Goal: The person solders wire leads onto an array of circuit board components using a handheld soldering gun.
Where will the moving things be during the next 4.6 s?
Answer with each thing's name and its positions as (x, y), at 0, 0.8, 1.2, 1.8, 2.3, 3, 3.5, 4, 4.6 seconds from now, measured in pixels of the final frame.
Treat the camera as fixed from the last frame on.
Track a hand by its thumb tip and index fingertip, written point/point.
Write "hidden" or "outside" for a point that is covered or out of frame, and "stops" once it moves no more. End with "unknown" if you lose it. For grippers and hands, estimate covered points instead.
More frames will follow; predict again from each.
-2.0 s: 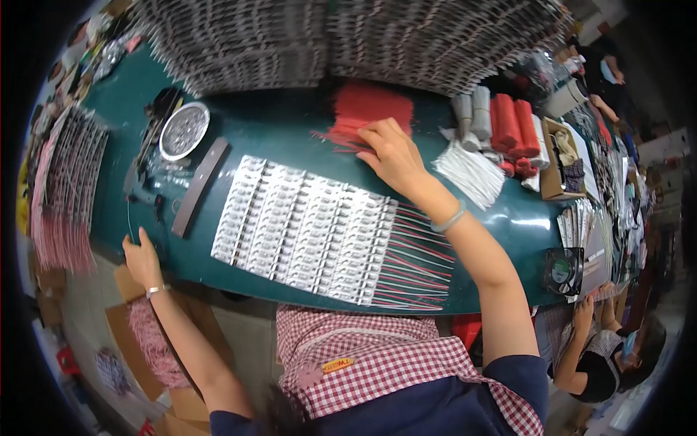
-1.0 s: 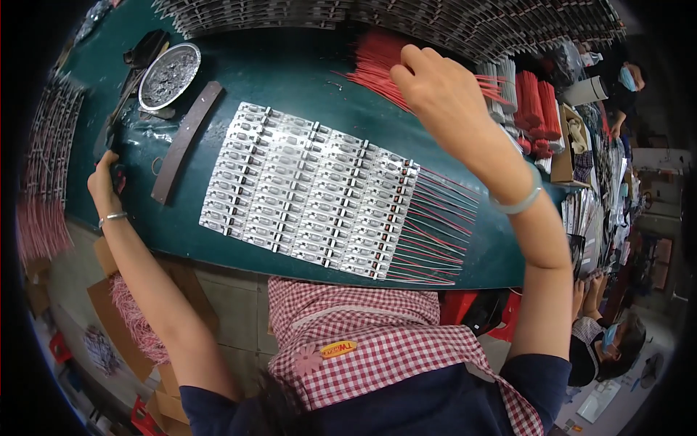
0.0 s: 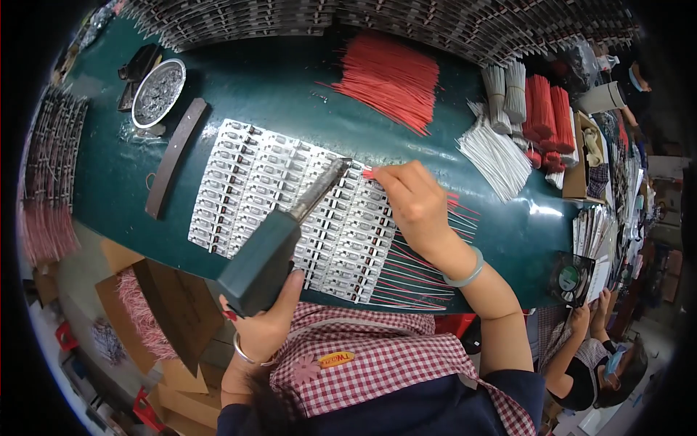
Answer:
dark green soldering gun: (272, 238) (311, 229) (300, 234) (297, 239) (303, 241) (279, 251) (292, 251) (275, 261) (293, 252)
small bunch of red wires: (409, 186) (406, 189) (406, 190) (402, 200) (399, 199) (394, 205) (390, 207) stops
left hand: (294, 277)/(277, 251) (319, 264)/(311, 253) (314, 270)/(305, 257) (308, 275)/(298, 261) (311, 275)/(302, 264) (295, 285)/(282, 267) (301, 285)/(292, 275) (290, 293)/(279, 276) (301, 286)/(291, 274)
right hand: (390, 190)/(379, 172) (389, 192)/(373, 172) (387, 193)/(373, 172) (380, 205)/(369, 181) (377, 205)/(366, 180) (373, 211)/(362, 187) (367, 215)/(356, 189) stops

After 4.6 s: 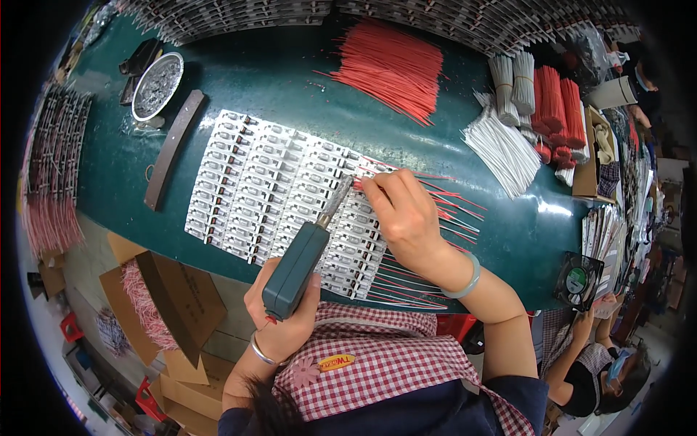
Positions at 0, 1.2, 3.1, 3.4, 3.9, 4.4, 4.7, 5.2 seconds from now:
dark green soldering gun: (306, 244) (282, 256) (261, 248) (276, 249) (305, 253) (282, 258) (287, 263) (304, 262)
small bunch of red wires: (404, 199) (397, 207) (397, 205) (397, 205) (398, 203) (398, 205) (398, 214) (399, 212)
left hand: (315, 279)/(304, 267) (298, 287)/(288, 273) (290, 290)/(273, 263) (296, 292)/(282, 264) (316, 284)/(305, 275) (299, 294)/(288, 273) (305, 293)/(295, 283) (313, 295)/(306, 283)
right hand: (379, 206)/(368, 179) (377, 214)/(364, 190) (372, 212)/(363, 188) (375, 210)/(364, 188) (374, 209)/(364, 187) (375, 208)/(364, 186) (378, 218)/(365, 196) (375, 218)/(364, 194)

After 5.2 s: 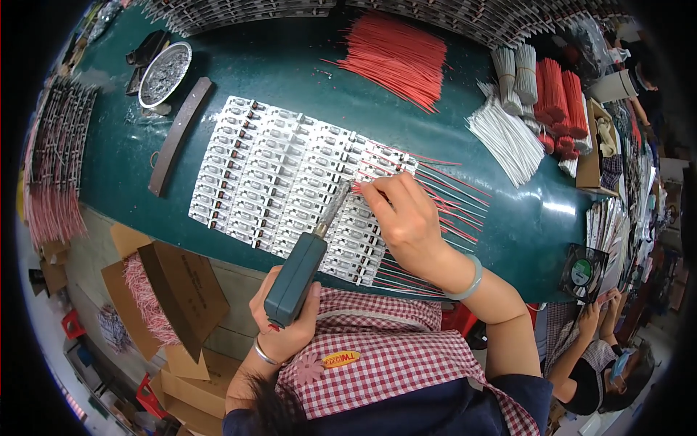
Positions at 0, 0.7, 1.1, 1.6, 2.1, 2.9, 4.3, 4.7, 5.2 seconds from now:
dark green soldering gun: (305, 254) (292, 261) (302, 266) (310, 263) (294, 273) (306, 269) (296, 280) (297, 280) (307, 276)
small bunch of red wires: (402, 203) (403, 204) (402, 211) (404, 210) (403, 216) (399, 216) (398, 222) (396, 231) (394, 228)
left hand: (314, 288)/(306, 276) (309, 293)/(298, 277) (313, 299)/(305, 286) (317, 298)/(310, 285) (310, 305)/(301, 289) (315, 301)/(307, 288) (310, 306)/(301, 293) stops
right hand: (378, 209)/(367, 184) (378, 209)/(373, 186) (380, 219)/(367, 195) (380, 218)/(368, 193) (383, 221)/(370, 199) (376, 224)/(364, 202) (369, 226)/(363, 208) (369, 237)/(361, 216) (368, 234)/(360, 214)

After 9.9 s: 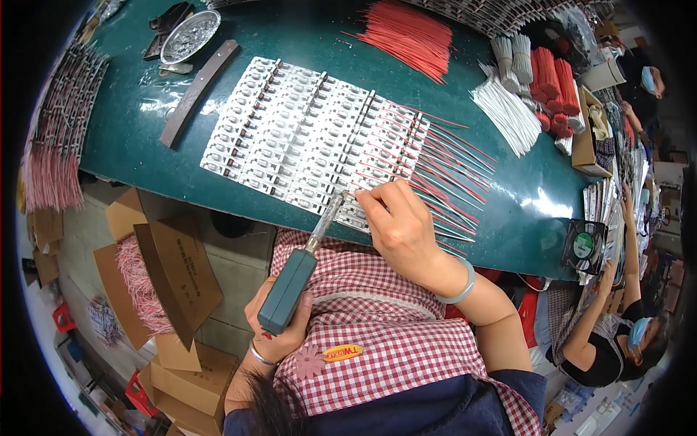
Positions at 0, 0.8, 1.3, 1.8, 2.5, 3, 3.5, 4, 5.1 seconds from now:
dark green soldering gun: (297, 267) (296, 271) (259, 261) (145, 95) (188, 190) (197, 193) (200, 225) (245, 265) (293, 274)
small bunch of red wires: hidden hidden hidden hidden (413, 38) (396, 20) (441, 74) (395, 215) (391, 221)
left hand: (306, 300)/(297, 289) (303, 301)/(296, 287) (278, 288)/(269, 274) (173, 117)/(164, 115) (221, 215)/(203, 199) (228, 221)/(210, 201) (235, 259)/(209, 237) (271, 301)/(246, 270) (300, 305)/(290, 293)
right hand: (372, 214)/(363, 193) (371, 216)/(362, 196) (369, 209)/(364, 195) (374, 212)/(362, 199) (399, 47)/(399, 47) (387, 20)/(386, 18) (405, 98)/(400, 92) (368, 215)/(355, 205) (363, 225)/(355, 209)

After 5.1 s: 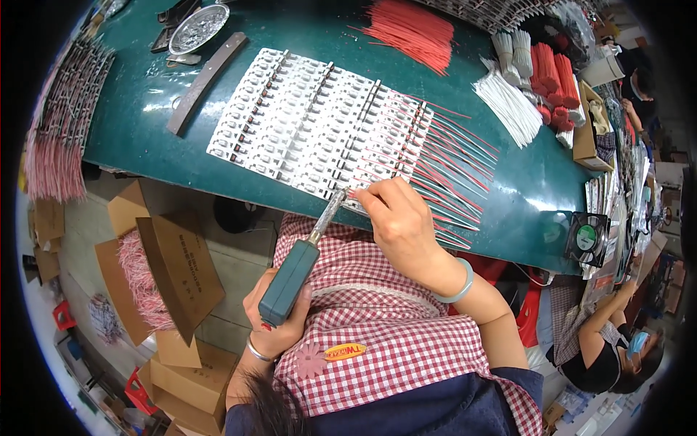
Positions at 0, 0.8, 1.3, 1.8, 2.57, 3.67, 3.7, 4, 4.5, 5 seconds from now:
dark green soldering gun: (298, 259) (286, 269) (290, 266) (293, 260) (294, 260) (69, 247) (58, 251) (143, 90) (246, 258) (287, 264)
left hand: (305, 291)/(296, 279) (298, 297)/(289, 283) (300, 297)/(292, 284) (303, 293)/(295, 278) (303, 293)/(295, 279) (132, 229)/(101, 217) (108, 222)/(78, 214) (172, 103)/(166, 100) (273, 296)/(251, 265) (298, 296)/(289, 284)

